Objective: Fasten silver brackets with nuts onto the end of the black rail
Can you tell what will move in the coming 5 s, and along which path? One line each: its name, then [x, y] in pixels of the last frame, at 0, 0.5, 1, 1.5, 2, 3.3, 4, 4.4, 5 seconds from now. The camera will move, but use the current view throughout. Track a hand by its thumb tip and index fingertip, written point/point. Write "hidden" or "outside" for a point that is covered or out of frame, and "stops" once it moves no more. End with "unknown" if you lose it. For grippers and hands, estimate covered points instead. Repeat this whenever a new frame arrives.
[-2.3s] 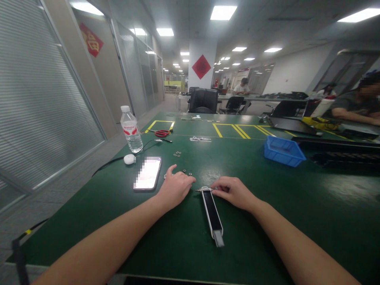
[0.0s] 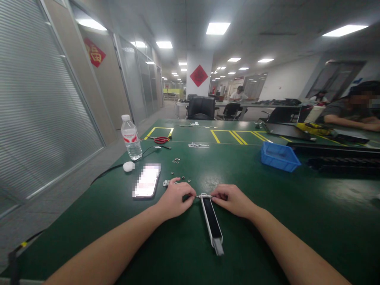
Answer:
left hand: [192, 198]/[195, 199] [191, 198]/[196, 195] [193, 199]/[197, 199] [194, 200]/[196, 199] [195, 199]/[198, 198] [196, 200]/[201, 196] [193, 199]/[198, 185] [185, 193]/[193, 179] [189, 193]/[194, 192]

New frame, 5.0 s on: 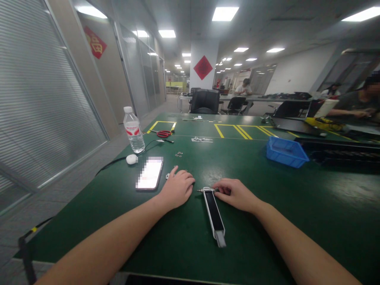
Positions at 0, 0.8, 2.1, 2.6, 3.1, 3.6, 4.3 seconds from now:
small metal nut: hidden hidden [206, 189] [214, 187] [216, 189] [215, 190] hidden
left hand: [192, 186]/[196, 185] [193, 185]/[196, 186] [204, 195]/[207, 186] [202, 193]/[205, 189] [199, 193]/[202, 192] stops
right hand: [216, 194]/[211, 192] [222, 193]/[213, 192] [208, 195]/[205, 194] [216, 191]/[214, 191] stops

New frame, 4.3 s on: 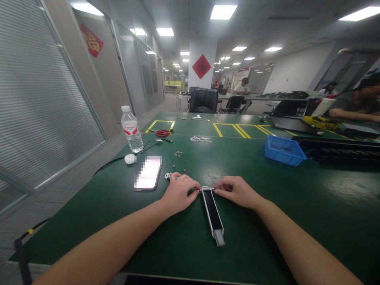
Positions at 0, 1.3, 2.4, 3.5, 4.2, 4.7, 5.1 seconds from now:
silver metal bracket: hidden hidden [177, 180] [188, 189] [193, 192] stops
silver metal bracket: [168, 176] [168, 176] [170, 177] [188, 183] hidden hidden [188, 181]
left hand: [197, 191]/[201, 192] [197, 191]/[200, 191] [167, 178]/[173, 176] [191, 197]/[194, 183] [194, 200]/[198, 190] [195, 199]/[199, 190] [188, 184]/[192, 180]

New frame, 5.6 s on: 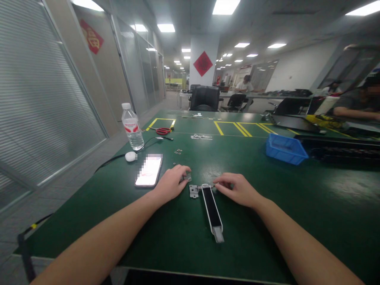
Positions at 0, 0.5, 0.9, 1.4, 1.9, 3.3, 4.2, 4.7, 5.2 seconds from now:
silver metal bracket: [187, 177] [203, 179] [208, 182] [222, 179] [220, 187] [218, 187] [217, 189] stops
left hand: [187, 181]/[191, 174] [203, 183]/[199, 174] [210, 189]/[202, 182] [195, 188]/[196, 186] [195, 189]/[195, 189] [196, 189]/[196, 190] [197, 189]/[197, 190] [197, 189]/[198, 189] [184, 176]/[184, 162]
right hand: [217, 186]/[212, 186] [210, 188]/[207, 177] [209, 187]/[209, 179] [222, 177]/[221, 174] [220, 185]/[218, 182] [219, 184]/[216, 182] [217, 185]/[213, 185] [218, 187]/[213, 188] [218, 183]/[214, 184]

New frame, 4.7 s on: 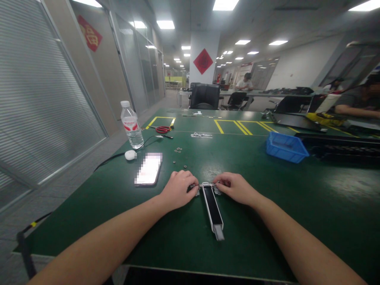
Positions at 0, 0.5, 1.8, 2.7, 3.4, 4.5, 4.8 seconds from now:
small metal nut: [174, 162] hidden hidden [197, 186] hidden hidden hidden
left hand: [197, 187]/[198, 188] [184, 174]/[184, 160] [178, 171]/[180, 171] [194, 188]/[199, 188] stops

